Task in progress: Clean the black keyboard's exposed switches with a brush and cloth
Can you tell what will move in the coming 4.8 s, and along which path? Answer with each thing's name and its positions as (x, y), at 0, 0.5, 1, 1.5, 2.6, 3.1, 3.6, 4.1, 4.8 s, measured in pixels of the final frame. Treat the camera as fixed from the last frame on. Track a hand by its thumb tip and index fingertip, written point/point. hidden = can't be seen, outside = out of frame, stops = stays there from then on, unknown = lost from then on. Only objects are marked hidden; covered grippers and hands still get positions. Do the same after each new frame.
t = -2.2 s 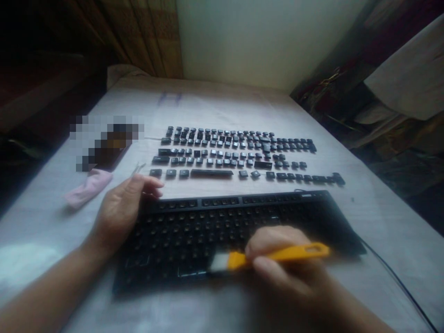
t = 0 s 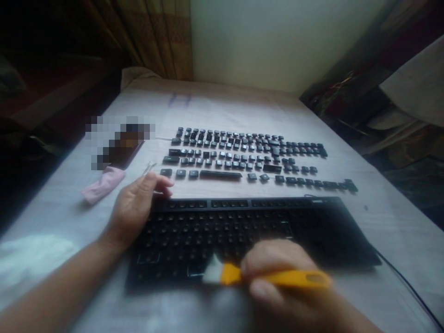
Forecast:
yellow-handled cleaning brush: (267, 276) (302, 260) (264, 273) (269, 280) (256, 273) (249, 267) (241, 281) (234, 297) (238, 290)
left hand: (154, 172)/(169, 186) (154, 173)/(170, 186) (153, 174)/(170, 185) (153, 176)/(171, 188) (152, 176)/(169, 189) (140, 167)/(158, 180) (130, 170)/(152, 183) (134, 169)/(155, 184) (139, 170)/(160, 184)
right hand: (245, 279)/(244, 283) (267, 245)/(269, 265) (247, 260)/(241, 272) (254, 265)/(249, 280) (234, 268)/(235, 279) (240, 268)/(231, 274) (228, 279)/(229, 292) (218, 283)/(214, 299) (221, 277)/(217, 294)

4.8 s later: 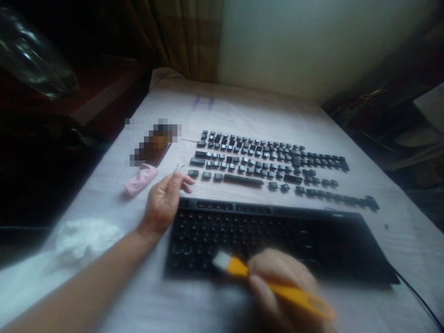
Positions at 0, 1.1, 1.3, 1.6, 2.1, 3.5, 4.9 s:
yellow-handled cleaning brush: (272, 286) (266, 280) (274, 268) (275, 284) (284, 301) (244, 272) (218, 284)
left hand: (180, 171)/(192, 184) (181, 172)/(194, 185) (181, 172)/(193, 185) (182, 173)/(193, 186) (182, 177)/(193, 189) (171, 171)/(190, 186) (169, 167)/(185, 182)
right hand: (255, 273)/(252, 287) (258, 272)/(247, 279) (264, 262)/(254, 268) (264, 275)/(253, 280) (266, 285)/(257, 291) (233, 261)/(225, 270) (207, 282)/(198, 276)

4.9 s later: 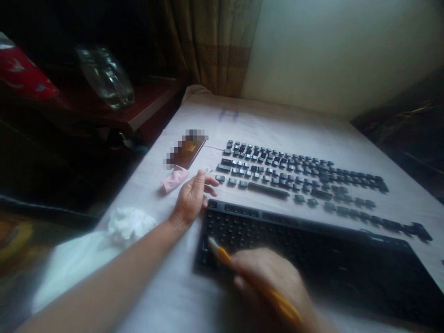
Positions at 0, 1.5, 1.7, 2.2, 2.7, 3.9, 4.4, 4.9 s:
yellow-handled cleaning brush: (253, 280) (267, 262) (273, 265) (272, 267) (262, 271) (286, 262) (340, 273) (330, 279)
right hand: (242, 277)/(233, 271) (257, 260)/(249, 261) (262, 261)/(254, 266) (260, 266)/(251, 269) (256, 269)/(247, 277) (280, 258)/(271, 264) (326, 269)/(327, 274) (322, 277)/(319, 282)

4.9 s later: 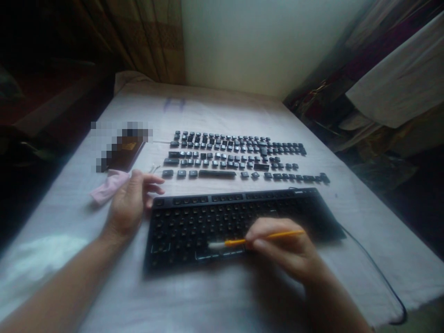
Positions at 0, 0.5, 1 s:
yellow-handled cleaning brush: (257, 240) (287, 223) (291, 234)
right hand: (252, 240)/(249, 245) (281, 218)/(278, 222) (285, 230)/(284, 234)

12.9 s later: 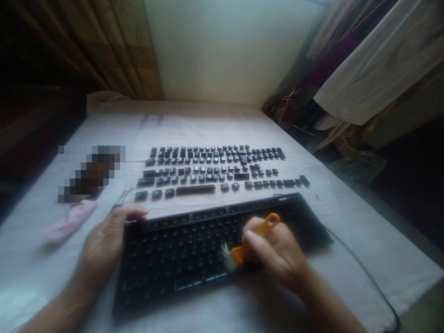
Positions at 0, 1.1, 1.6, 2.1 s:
yellow-handled cleaning brush: (250, 240) (245, 256) (242, 253) (238, 273)
right hand: (245, 231)/(248, 251) (237, 253)/(243, 275) (237, 252)/(236, 267) (235, 273)/(234, 288)

